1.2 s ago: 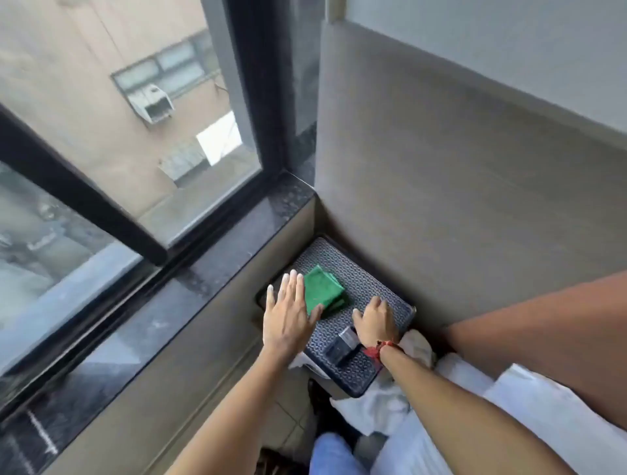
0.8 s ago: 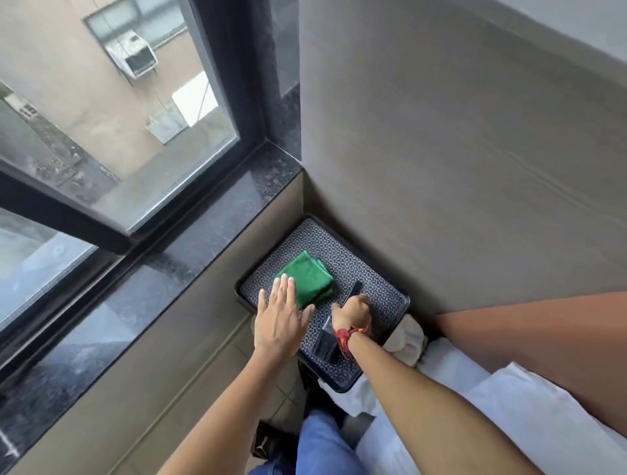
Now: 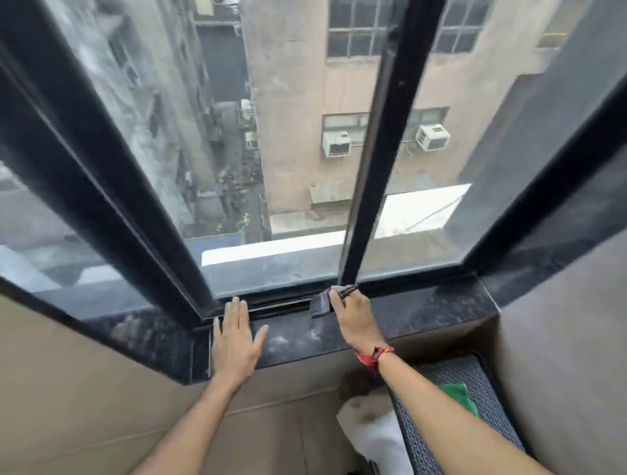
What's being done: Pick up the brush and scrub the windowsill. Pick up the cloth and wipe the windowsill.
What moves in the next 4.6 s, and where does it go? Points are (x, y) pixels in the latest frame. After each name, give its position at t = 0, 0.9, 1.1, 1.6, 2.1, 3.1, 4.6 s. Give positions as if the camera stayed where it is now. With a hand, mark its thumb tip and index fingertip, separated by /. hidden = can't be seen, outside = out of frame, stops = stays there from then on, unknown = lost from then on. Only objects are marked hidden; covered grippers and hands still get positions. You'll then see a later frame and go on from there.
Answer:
black paintbrush with metal band: (326, 302) (303, 296) (297, 296) (284, 296) (384, 310) (400, 314) (400, 314)
folded green cloth: (458, 397) (458, 397) (458, 397) (458, 397) (458, 397) (447, 410) (237, 317)
left hand: (264, 324)/(240, 302) (244, 338)/(218, 310) (246, 339)/(219, 310) (246, 340)/(219, 309) (324, 342)/(310, 305) (434, 415)/(428, 374) (227, 352)/(216, 325)
right hand: (335, 292)/(332, 305) (309, 284)/(306, 302) (310, 292)/(311, 295) (286, 281)/(285, 302) (398, 304)/(403, 310) (446, 407)/(471, 410) (244, 332)/(235, 310)

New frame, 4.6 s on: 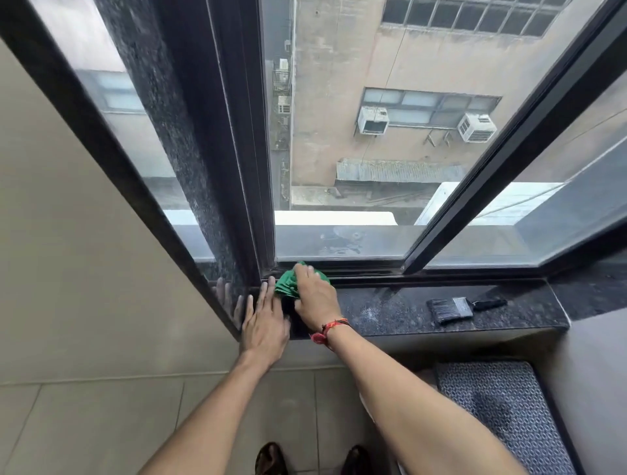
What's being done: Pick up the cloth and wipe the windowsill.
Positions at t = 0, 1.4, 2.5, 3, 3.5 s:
folded green cloth: (297, 283) (355, 302) (408, 322) (464, 371) (505, 407)
left hand: (285, 316)/(275, 287) (299, 316)/(288, 292) (307, 314)/(295, 300) (449, 363)/(453, 373) (488, 404)/(483, 412)
right hand: (306, 300)/(298, 276) (334, 327)/(345, 292) (421, 348)/(398, 316) (468, 389)/(474, 365) (518, 415)/(515, 415)

